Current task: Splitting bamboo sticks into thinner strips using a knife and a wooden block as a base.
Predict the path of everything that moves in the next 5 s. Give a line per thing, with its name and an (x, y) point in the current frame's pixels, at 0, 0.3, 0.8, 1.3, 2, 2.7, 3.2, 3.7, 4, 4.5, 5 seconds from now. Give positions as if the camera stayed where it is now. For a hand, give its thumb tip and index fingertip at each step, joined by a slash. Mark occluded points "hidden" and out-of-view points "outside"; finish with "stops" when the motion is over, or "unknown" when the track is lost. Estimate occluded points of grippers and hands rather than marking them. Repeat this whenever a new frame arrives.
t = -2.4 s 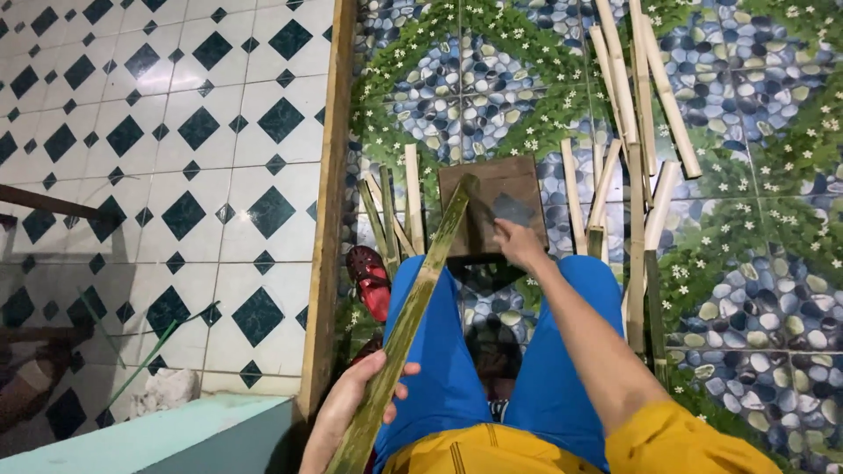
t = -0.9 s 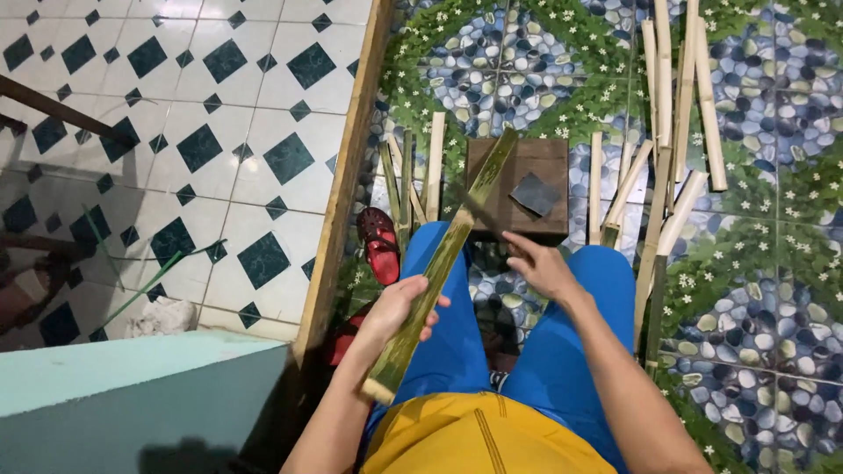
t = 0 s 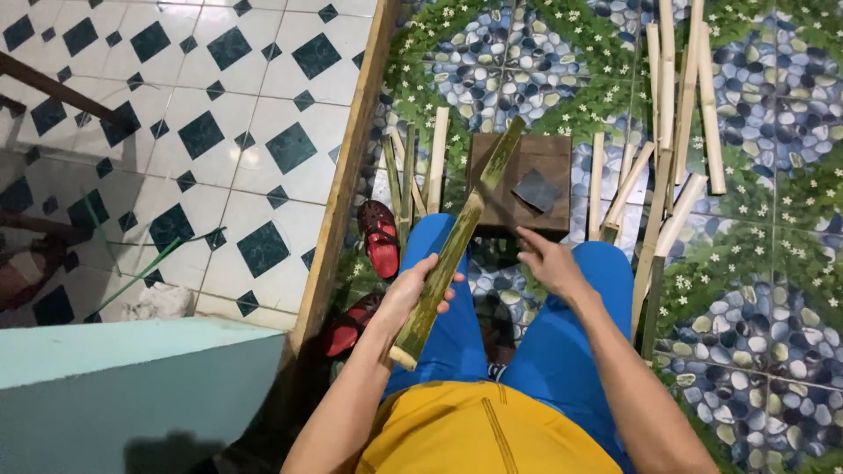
dark-bladed knife: (503, 215) (499, 222) (477, 248) (465, 268) (468, 279) (460, 305) (441, 348) (464, 312) (458, 345) (471, 303) (474, 296)
left hand: (441, 260)/(460, 274) (438, 262)/(458, 275) (435, 262)/(455, 270) (436, 264)/(456, 274) (429, 288)/(444, 283) (421, 290)/(435, 294) (425, 283)/(434, 289) (430, 286)/(439, 283) (439, 294)/(455, 290) (443, 301)/(443, 302) (435, 302)/(445, 298)
right hand: (516, 259)/(512, 231) (513, 266)/(508, 235) (505, 294)/(492, 259) (500, 312)/(487, 276) (507, 332)/(493, 294) (499, 353)/(482, 314) (494, 388)/(465, 348) (509, 365)/(489, 321) (510, 381)/(485, 345) (510, 352)/(495, 309) (510, 347)/(498, 309)

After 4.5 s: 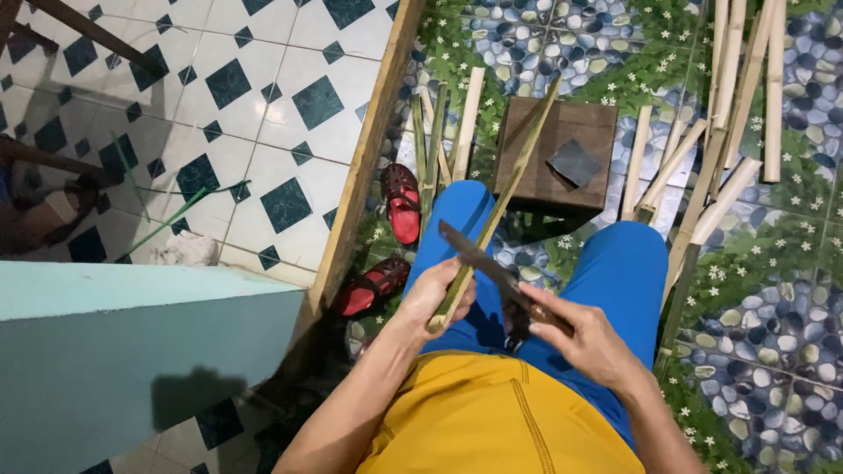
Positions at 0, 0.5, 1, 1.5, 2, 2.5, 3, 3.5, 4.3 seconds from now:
long flat bamboo strip: (502, 200) (499, 205) (499, 203) (499, 203) (497, 206) (495, 210) (485, 218) (479, 228) (482, 230)
dark-bladed knife: (497, 273) (500, 266) (474, 303) (486, 287) (500, 251) (527, 214) (535, 210) (513, 224) (536, 204)
left hand: (467, 268)/(468, 269) (459, 268)/(469, 265) (457, 266)/(470, 265) (454, 266)/(478, 260) (452, 270)/(465, 265) (452, 272)/(469, 267) (421, 273)/(458, 284) (419, 293)/(449, 299) (432, 314)/(429, 297)
right hand: (533, 325)/(521, 280) (533, 320)/(524, 281) (516, 344)/(501, 304) (522, 331)/(509, 292) (530, 304)/(525, 265) (542, 262)/(546, 234) (547, 263)/(553, 236) (535, 273)/(538, 240) (554, 247)/(557, 224)

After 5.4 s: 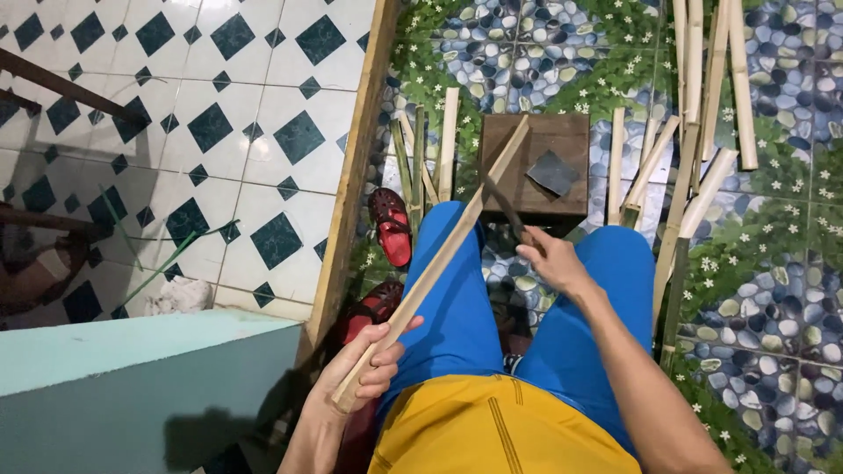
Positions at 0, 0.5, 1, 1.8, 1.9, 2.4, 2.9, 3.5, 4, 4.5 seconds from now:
long flat bamboo strip: (448, 248) (450, 246) (453, 248) (446, 240) (448, 240) (435, 239) (431, 243) (434, 244) (432, 249) (443, 238)
dark-bladed knife: (510, 212) (517, 198) (528, 188) (538, 149) (530, 149) (510, 173) (524, 160) (510, 187) (523, 165) (520, 179)
left hand: (388, 326)/(422, 321) (391, 326)/(417, 324) (403, 337)/(414, 335) (384, 326)/(406, 320) (386, 328)/(405, 321) (366, 315)/(401, 317) (364, 315)/(399, 315) (368, 310)/(403, 311) (371, 312)/(406, 314) (375, 312)/(411, 312)
right hand: (521, 248)/(525, 224) (528, 228)/(535, 211) (543, 221)/(552, 204) (544, 176)/(553, 169) (543, 176)/(553, 168) (519, 207)/(525, 191) (529, 190)/(535, 181) (518, 223)/(526, 206) (527, 203)/(538, 193) (525, 209)/(527, 207)

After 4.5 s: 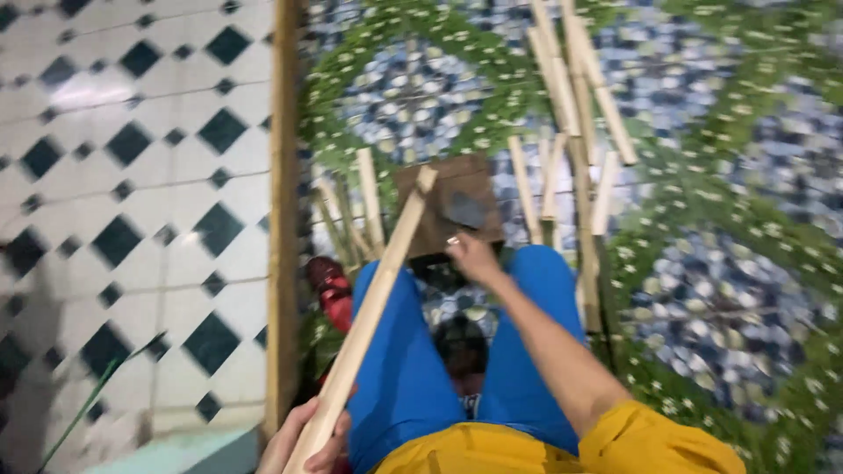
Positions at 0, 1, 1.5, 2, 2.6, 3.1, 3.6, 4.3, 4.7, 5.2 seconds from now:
long flat bamboo strip: (373, 303) (378, 321) hidden hidden (408, 339) (411, 334) (410, 331) (403, 331) (398, 331) (401, 323)
dark-bladed knife: (437, 224) (442, 234) (449, 271) (459, 319) (445, 316) (425, 360) (439, 330) (412, 394) (402, 433) (427, 380)
left hand: (318, 400)/(357, 387) (338, 387)/(375, 378) unknown
right hand: (449, 249)/(452, 246) (458, 269)/(463, 253) unknown

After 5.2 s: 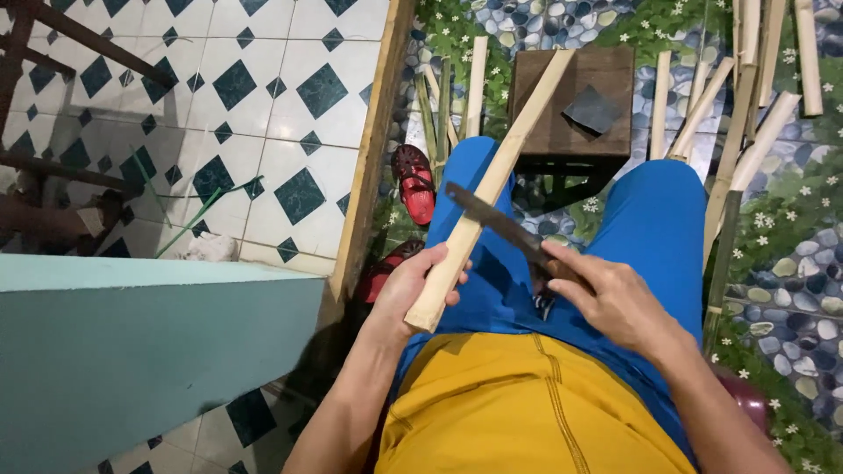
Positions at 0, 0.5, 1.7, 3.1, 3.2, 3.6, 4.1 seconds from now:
long flat bamboo strip: (493, 182) (486, 179) (483, 214) (461, 220) (462, 219) (463, 218) (463, 210)
dark-bladed knife: (511, 232) (507, 244) (524, 169) (537, 162) (540, 155) (539, 144) (567, 107)
left hand: (447, 249)/(462, 249) (450, 252)/(465, 243) (438, 292)/(447, 295) (462, 215)/(478, 210) (462, 215)/(478, 210) (466, 218)/(474, 214) (465, 217)/(469, 211)
right hand: (548, 293)/(539, 251) (548, 298)/(536, 254) (508, 198)/(529, 176) (547, 192)/(551, 173) (547, 187)/(552, 167) (557, 177)/(561, 158) (577, 141)/(587, 129)

